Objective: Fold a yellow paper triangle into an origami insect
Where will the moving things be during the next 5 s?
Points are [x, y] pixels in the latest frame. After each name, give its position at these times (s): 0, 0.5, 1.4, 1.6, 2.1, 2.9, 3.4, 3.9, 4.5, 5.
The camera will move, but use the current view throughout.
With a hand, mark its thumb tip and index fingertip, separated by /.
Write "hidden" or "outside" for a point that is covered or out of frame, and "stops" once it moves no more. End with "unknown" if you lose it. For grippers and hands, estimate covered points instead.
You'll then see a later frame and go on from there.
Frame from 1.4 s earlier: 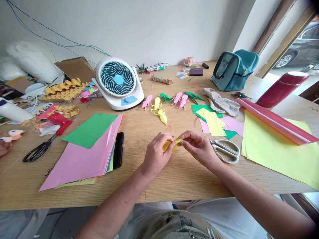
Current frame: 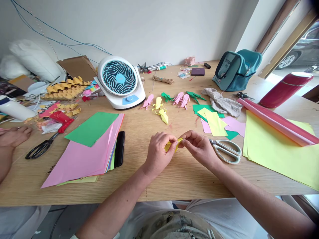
right hand: [181, 140]/[181, 142] [180, 140]/[181, 142] [184, 139]/[184, 141] [187, 139]/[187, 140] [186, 142]/[187, 143] [189, 138]/[188, 139] [190, 135]/[190, 137] [181, 144]/[183, 147] [192, 135]/[193, 138] [187, 138]/[188, 142]

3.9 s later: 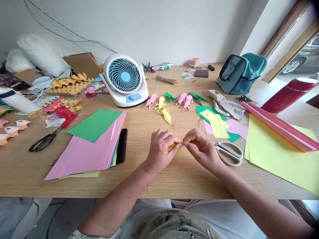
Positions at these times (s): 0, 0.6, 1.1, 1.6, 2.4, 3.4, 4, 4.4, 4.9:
yellow origami paper: [174, 146] [182, 141] [181, 143] [180, 143] [172, 135] [167, 138] [168, 139] [169, 144] [170, 148]
left hand: [182, 142]/[179, 146] [174, 139]/[176, 142] [180, 141]/[180, 142] [177, 139]/[177, 144] [168, 129]/[164, 130] [181, 146]/[175, 143] [177, 138]/[176, 135] [174, 136]/[172, 133] [178, 142]/[175, 139]
right hand: [185, 143]/[186, 147] [195, 135]/[196, 138] [190, 138]/[191, 141] [190, 136]/[192, 140] [186, 137]/[187, 140] [176, 148]/[182, 151] [177, 147]/[183, 151] [174, 157]/[180, 160] [175, 159]/[179, 163]

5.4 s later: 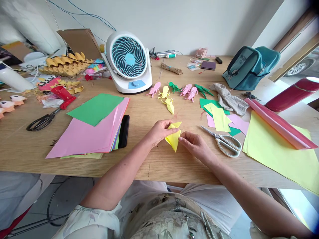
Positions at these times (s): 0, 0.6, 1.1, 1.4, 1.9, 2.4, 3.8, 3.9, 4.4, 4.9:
yellow origami paper: [173, 137] [172, 145] stops
left hand: [183, 132]/[178, 128] [174, 135]/[174, 132] [172, 142]/[173, 139] [173, 145]/[174, 138] [173, 143]/[175, 140] [174, 144]/[175, 141] [171, 146]/[170, 147] [172, 146]/[171, 148] [169, 145]/[174, 136] [168, 143]/[174, 135]
right hand: [178, 139]/[180, 145] [179, 147]/[174, 147] [180, 147]/[173, 146] [181, 148]/[171, 143] [186, 156]/[174, 151] [188, 158]/[175, 154] [190, 158]/[177, 156] [190, 159]/[178, 157] [186, 149]/[174, 140] [183, 161]/[173, 146]

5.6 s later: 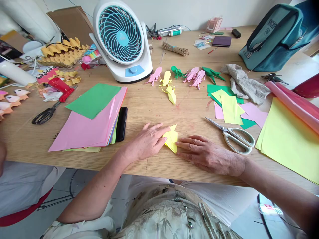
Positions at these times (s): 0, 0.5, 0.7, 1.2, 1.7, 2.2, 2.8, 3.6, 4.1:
yellow origami paper: [171, 139] [172, 140] [174, 138] [176, 135] [174, 129] [174, 130] [167, 132] [181, 123] [181, 127]
left hand: [165, 137]/[174, 131] [161, 141]/[168, 141] [164, 138]/[168, 142] [160, 135]/[171, 138] [172, 139]/[172, 125] [168, 136]/[171, 122] [164, 125]/[162, 125] [181, 127]/[180, 124] [178, 132]/[179, 126]
right hand: [191, 162]/[177, 157] [180, 133]/[170, 128] [179, 131]/[172, 124] [179, 132]/[177, 116] [179, 131]/[180, 112] [180, 133]/[179, 117] [175, 139]/[178, 132] [181, 127]/[184, 127] [184, 122]/[182, 122]

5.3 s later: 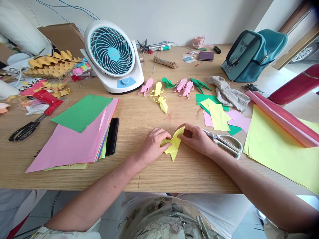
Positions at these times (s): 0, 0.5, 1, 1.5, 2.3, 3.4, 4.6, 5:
yellow origami paper: [174, 143] [174, 146] [173, 145] [170, 150] [167, 137] stops
left hand: [169, 143]/[170, 141] [170, 145]/[171, 144] [168, 146]/[168, 144] [171, 137]/[168, 143] [170, 138]/[170, 132] [166, 135]/[170, 131] stops
right hand: [179, 137]/[178, 136] [177, 137]/[182, 136] [177, 137]/[178, 138] [174, 136]/[179, 136] [176, 133]/[179, 131] [184, 126]/[180, 125] [186, 124]/[185, 125] [193, 118]/[185, 119]

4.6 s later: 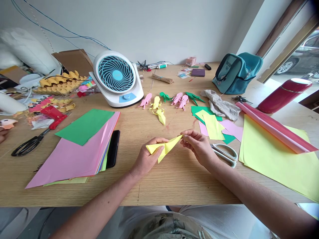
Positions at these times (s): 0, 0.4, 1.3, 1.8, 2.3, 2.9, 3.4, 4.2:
yellow origami paper: [164, 147] [164, 147] [168, 150] [167, 157] [161, 160] [162, 159] [162, 154] [164, 152]
left hand: [164, 146]/[168, 143] [163, 145]/[168, 144] [174, 167]/[174, 145] [172, 157]/[175, 150] [168, 151]/[167, 149] [164, 150]/[165, 147] [161, 145]/[163, 144] [162, 144]/[164, 145]
right hand: [183, 135]/[182, 135] [188, 130]/[182, 130] [181, 134]/[180, 134] [176, 143]/[174, 141] [161, 152]/[156, 149] [165, 153]/[156, 152] [165, 158]/[154, 155] [166, 154]/[159, 152]

